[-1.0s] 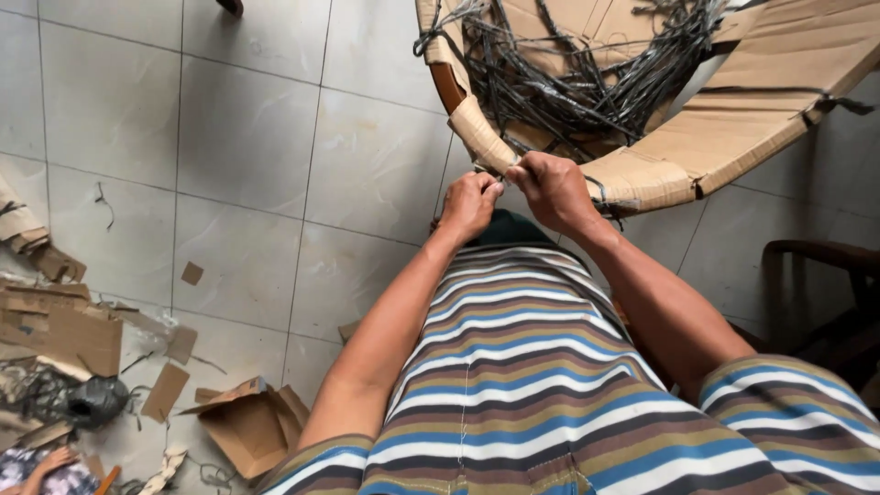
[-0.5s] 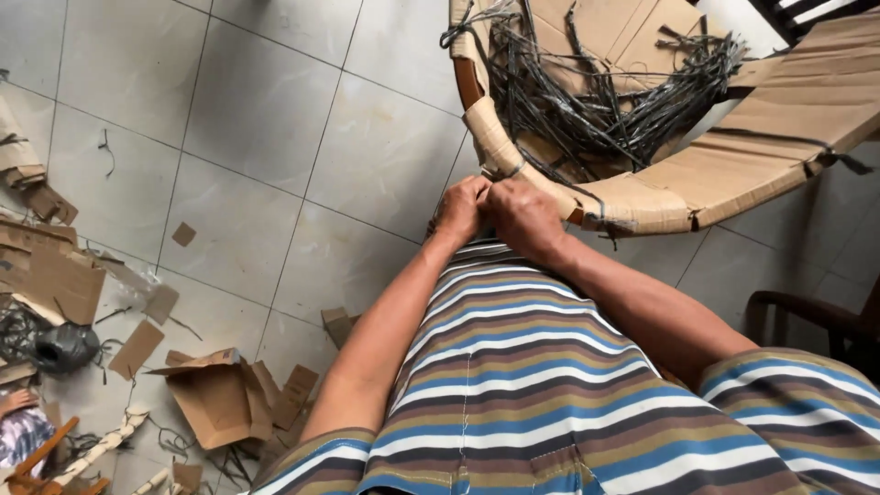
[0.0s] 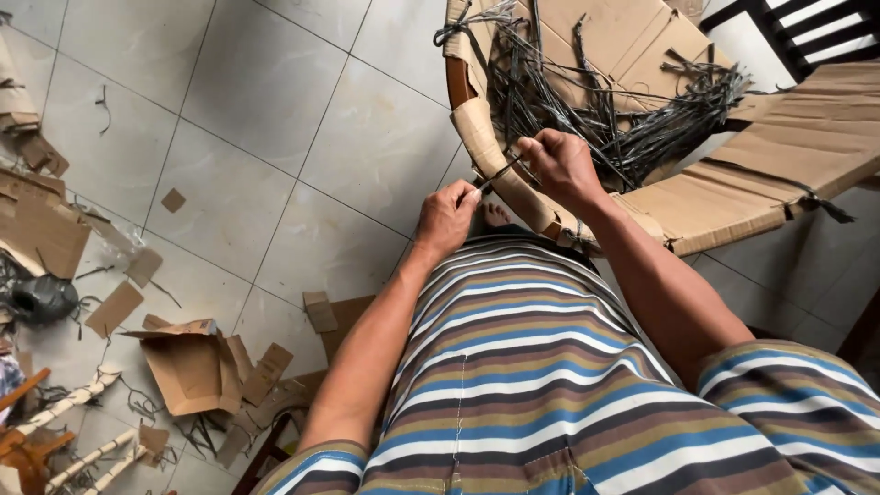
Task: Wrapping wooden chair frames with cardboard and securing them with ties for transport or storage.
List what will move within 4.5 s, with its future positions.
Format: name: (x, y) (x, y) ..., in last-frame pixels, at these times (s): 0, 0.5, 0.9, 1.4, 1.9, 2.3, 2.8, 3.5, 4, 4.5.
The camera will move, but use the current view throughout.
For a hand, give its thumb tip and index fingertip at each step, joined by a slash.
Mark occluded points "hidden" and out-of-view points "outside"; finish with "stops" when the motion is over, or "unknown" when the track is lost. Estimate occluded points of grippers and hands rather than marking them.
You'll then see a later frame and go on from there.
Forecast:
black plastic tie string: (499, 173) (512, 162) (502, 161) (495, 161) (484, 158) (485, 152) (485, 163) (487, 157) stops
left hand: (475, 192)/(477, 200) (484, 165)/(493, 168) (507, 167)/(507, 162) (498, 166)/(498, 165) (484, 170)/(467, 149) (487, 178)/(473, 148) (484, 177)/(475, 146) (484, 169)/(486, 168) (494, 174)/(490, 168) (493, 171)/(488, 169)
right hand: (521, 142)/(523, 159) (527, 142)/(530, 161) (502, 154)/(506, 160) (501, 164)/(498, 162) (495, 168)/(497, 163) (495, 166)/(496, 157) (491, 172)/(498, 170) (495, 168)/(498, 171) stops

